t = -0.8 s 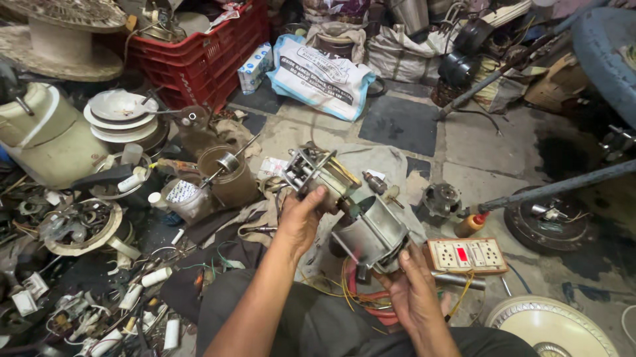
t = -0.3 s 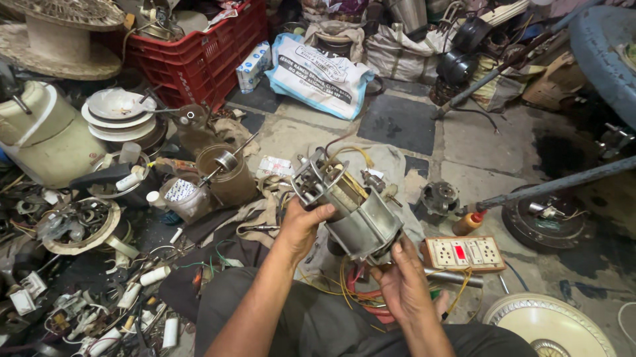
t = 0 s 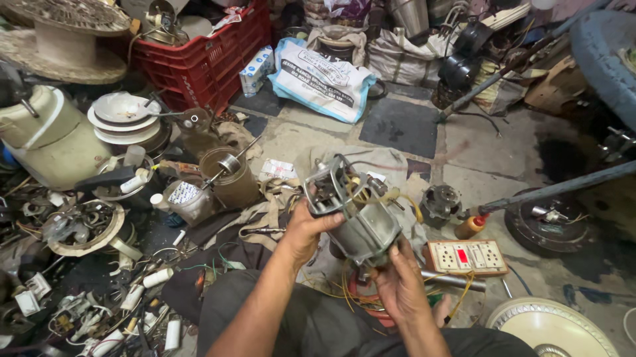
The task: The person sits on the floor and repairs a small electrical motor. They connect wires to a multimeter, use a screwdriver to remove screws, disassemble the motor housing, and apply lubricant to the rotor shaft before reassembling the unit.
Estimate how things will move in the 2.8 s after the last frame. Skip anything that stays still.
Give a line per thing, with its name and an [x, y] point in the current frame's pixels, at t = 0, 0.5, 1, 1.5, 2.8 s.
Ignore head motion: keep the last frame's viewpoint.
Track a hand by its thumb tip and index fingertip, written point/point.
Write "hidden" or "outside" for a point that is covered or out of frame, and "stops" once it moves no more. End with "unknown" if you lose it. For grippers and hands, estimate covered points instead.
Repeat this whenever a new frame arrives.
motor stator with end bracket and wires: [337, 191] [337, 189] [315, 188] [293, 211] [283, 218]
silver motor housing with rotor: [368, 231] [365, 229] [346, 222] [322, 238] [391, 296]
left hand: [341, 218]/[338, 185] [328, 220]/[335, 184] [289, 206]/[314, 184] [274, 211]/[290, 199] [247, 216]/[265, 199]
right hand: [394, 249]/[389, 226] [392, 253]/[392, 228] [376, 254]/[379, 230] [346, 265]/[366, 234] [425, 311]/[416, 284]

